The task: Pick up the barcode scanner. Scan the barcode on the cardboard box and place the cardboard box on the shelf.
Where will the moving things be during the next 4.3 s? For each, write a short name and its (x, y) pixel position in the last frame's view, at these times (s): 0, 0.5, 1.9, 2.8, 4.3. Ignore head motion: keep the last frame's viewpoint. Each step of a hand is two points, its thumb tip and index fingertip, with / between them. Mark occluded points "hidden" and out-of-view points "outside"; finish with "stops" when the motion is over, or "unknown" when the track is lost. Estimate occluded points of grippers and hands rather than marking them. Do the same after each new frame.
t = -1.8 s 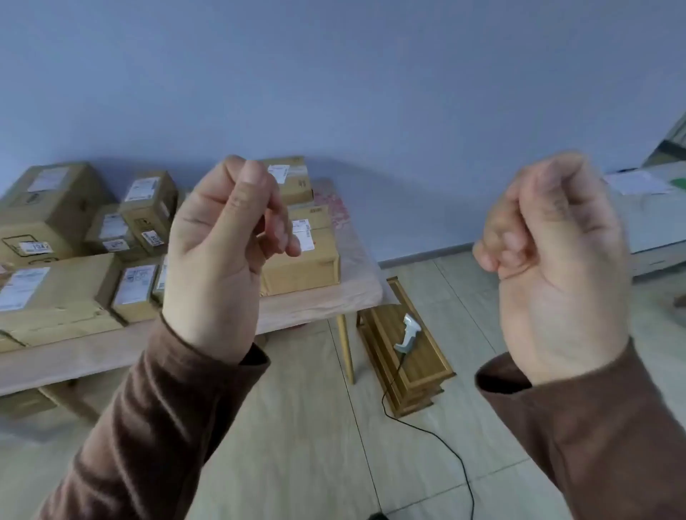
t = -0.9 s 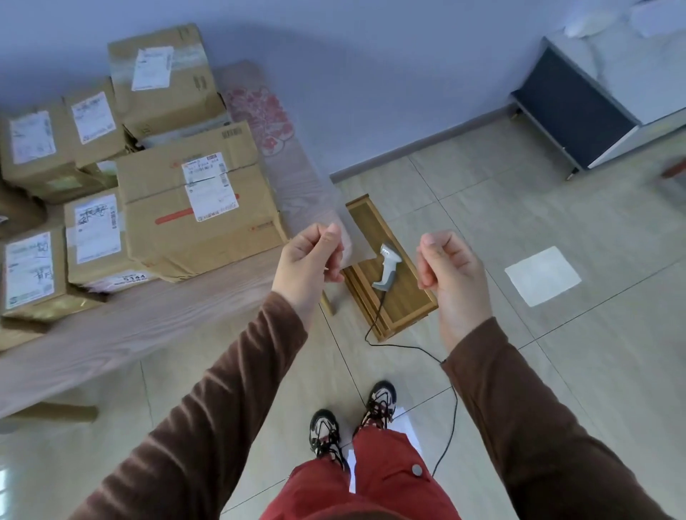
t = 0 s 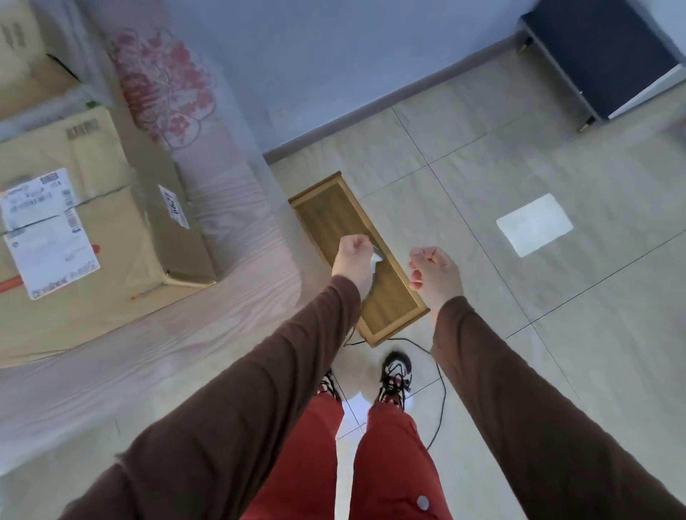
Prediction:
gray corded barcode scanner: (375, 261) (368, 259) (400, 248) (203, 206) hidden
left hand: (363, 243)/(366, 239) (370, 269)/(353, 259) (405, 284)/(386, 245) (11, 292)/outside unknown
right hand: (412, 252)/(411, 257) (389, 267)/(387, 266) (411, 268)/(403, 256) (124, 233)/(141, 224) unknown

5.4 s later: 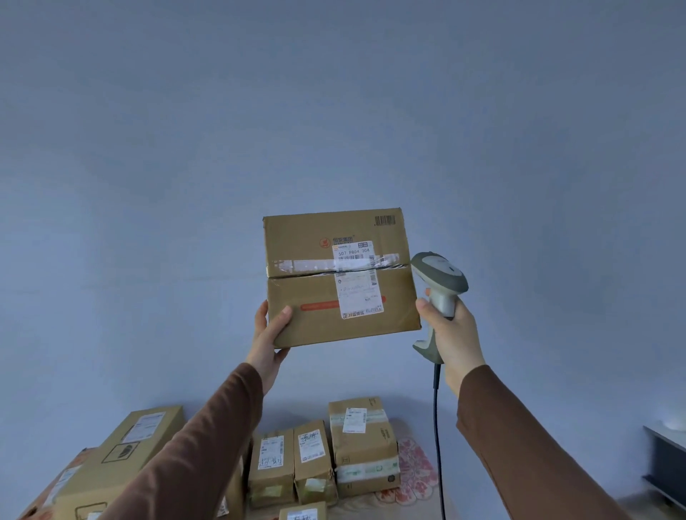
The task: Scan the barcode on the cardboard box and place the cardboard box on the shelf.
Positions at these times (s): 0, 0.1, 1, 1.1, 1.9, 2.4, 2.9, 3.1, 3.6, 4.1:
gray corded barcode scanner: (439, 300) (430, 292) (393, 302) (393, 304) (359, 327) (39, 433) hidden hidden hidden hidden
wide cardboard box with red stripe: (341, 277) (339, 275) (344, 279) (345, 280) (225, 300) outside hidden hidden hidden hidden
left hand: (292, 311)/(282, 297) (292, 307)/(279, 294) (301, 310)/(286, 299) (300, 312)/(285, 301) (159, 356)/(143, 352) unknown
right hand: (421, 296)/(427, 285) (410, 292)/(414, 283) (375, 299)/(383, 295) (374, 301)/(382, 297) (335, 323)/(341, 326) outside/(2, 416) unknown

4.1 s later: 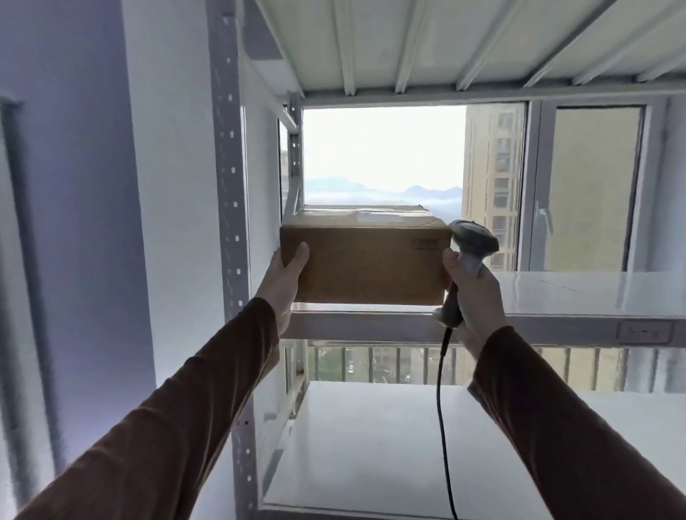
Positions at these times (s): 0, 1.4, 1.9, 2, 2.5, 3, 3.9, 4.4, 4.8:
gray corded barcode scanner: (466, 266) (433, 260) outside outside hidden hidden hidden hidden hidden
wide cardboard box with red stripe: (366, 257) (309, 264) (309, 264) hidden hidden hidden hidden hidden hidden
left hand: (304, 235)/(294, 237) (347, 235)/(318, 209) (656, 356)/(634, 331) outside unknown
right hand: (445, 252)/(444, 258) (412, 250)/(416, 257) outside outside unknown

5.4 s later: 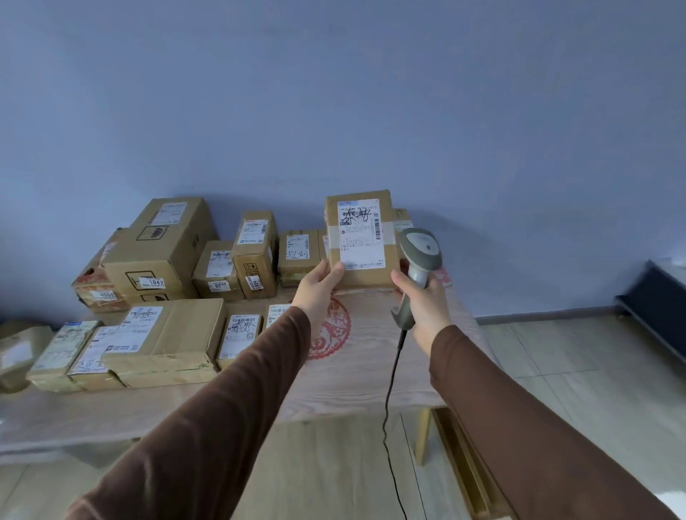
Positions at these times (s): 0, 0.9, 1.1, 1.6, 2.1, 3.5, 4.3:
gray corded barcode scanner: (416, 272) (480, 217) (464, 210) (446, 209) (454, 208) hidden hidden
small cardboard box with 5144 sticker: (362, 240) (374, 183) (374, 177) (378, 176) (370, 176) hidden hidden
left hand: (342, 264)/(338, 260) (365, 213)/(360, 200) (370, 206)/(358, 190) (373, 208)/(358, 190) (367, 210)/(353, 192) unknown
right hand: (390, 272)/(400, 263) (452, 211)/(451, 213) (436, 201)/(439, 199) (418, 197)/(423, 187) (426, 200)/(426, 209) unknown

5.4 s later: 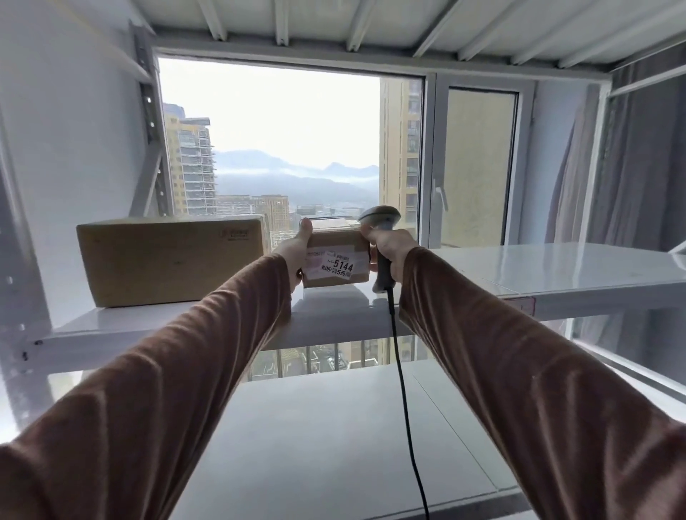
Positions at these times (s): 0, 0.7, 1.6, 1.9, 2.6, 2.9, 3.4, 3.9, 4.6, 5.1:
gray corded barcode scanner: (383, 242) (383, 244) outside hidden hidden hidden hidden hidden hidden hidden
small cardboard box with 5144 sticker: (336, 256) (332, 261) (355, 269) hidden hidden hidden hidden hidden hidden hidden
left hand: (311, 215)/(319, 249) (306, 218)/(301, 253) (674, 309)/(636, 288) outside unknown
right hand: (356, 226)/(365, 242) (358, 232)/(371, 245) outside outside unknown

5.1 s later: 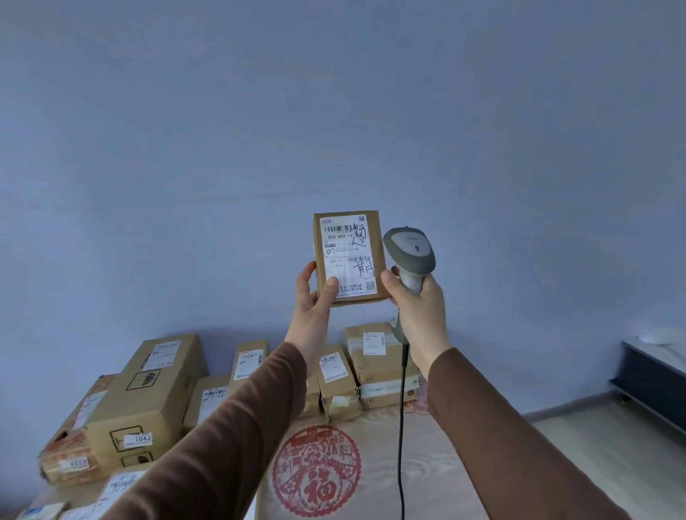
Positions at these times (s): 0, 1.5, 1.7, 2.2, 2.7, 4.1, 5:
gray corded barcode scanner: (409, 272) (381, 254) (401, 252) (357, 263) (77, 285) hidden hidden
small cardboard box with handwritten label: (349, 257) (338, 241) (333, 236) (293, 240) outside hidden hidden
left hand: (334, 276)/(320, 260) (332, 264)/(312, 244) (322, 257)/(305, 241) (264, 251)/(256, 245) outside unknown
right hand: (385, 272)/(393, 268) (366, 238)/(367, 243) (386, 235)/(384, 242) (338, 249)/(341, 249) (8, 275)/(47, 265) unknown

